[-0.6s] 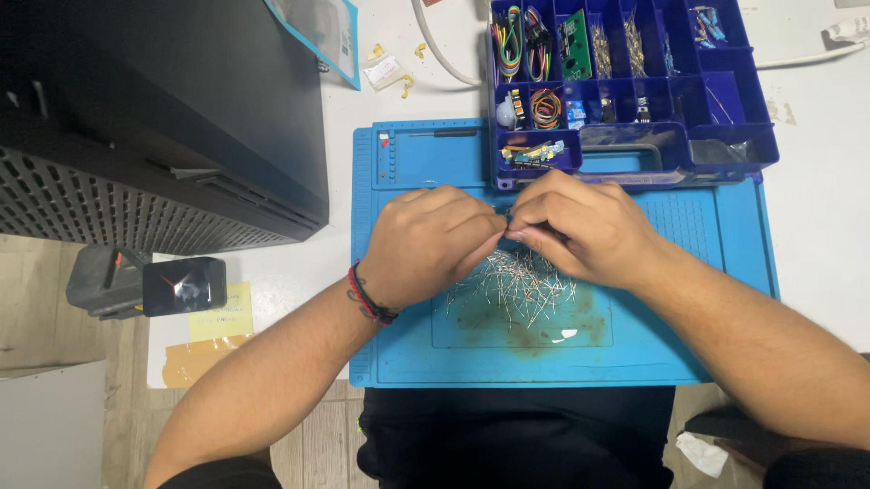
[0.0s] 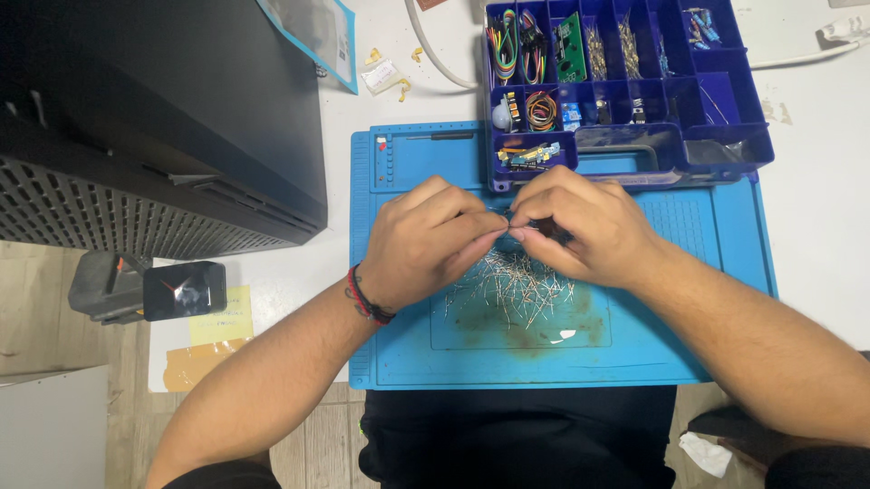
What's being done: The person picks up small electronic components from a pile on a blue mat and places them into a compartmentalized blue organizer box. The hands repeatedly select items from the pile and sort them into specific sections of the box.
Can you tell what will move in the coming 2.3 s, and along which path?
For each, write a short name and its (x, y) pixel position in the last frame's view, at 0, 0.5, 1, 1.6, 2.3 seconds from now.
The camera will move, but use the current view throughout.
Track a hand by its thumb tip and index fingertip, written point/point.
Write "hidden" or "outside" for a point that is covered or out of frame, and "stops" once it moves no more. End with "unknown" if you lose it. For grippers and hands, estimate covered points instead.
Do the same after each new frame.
left hand: (498, 227)/(504, 225) (497, 222)/(505, 223) (497, 223)/(498, 221) (502, 217)/(494, 192) (485, 225)/(496, 223)
right hand: (513, 226)/(514, 224) (515, 227)/(517, 227) (518, 224)/(519, 224) (636, 83)/(637, 87) (696, 66)/(695, 11)

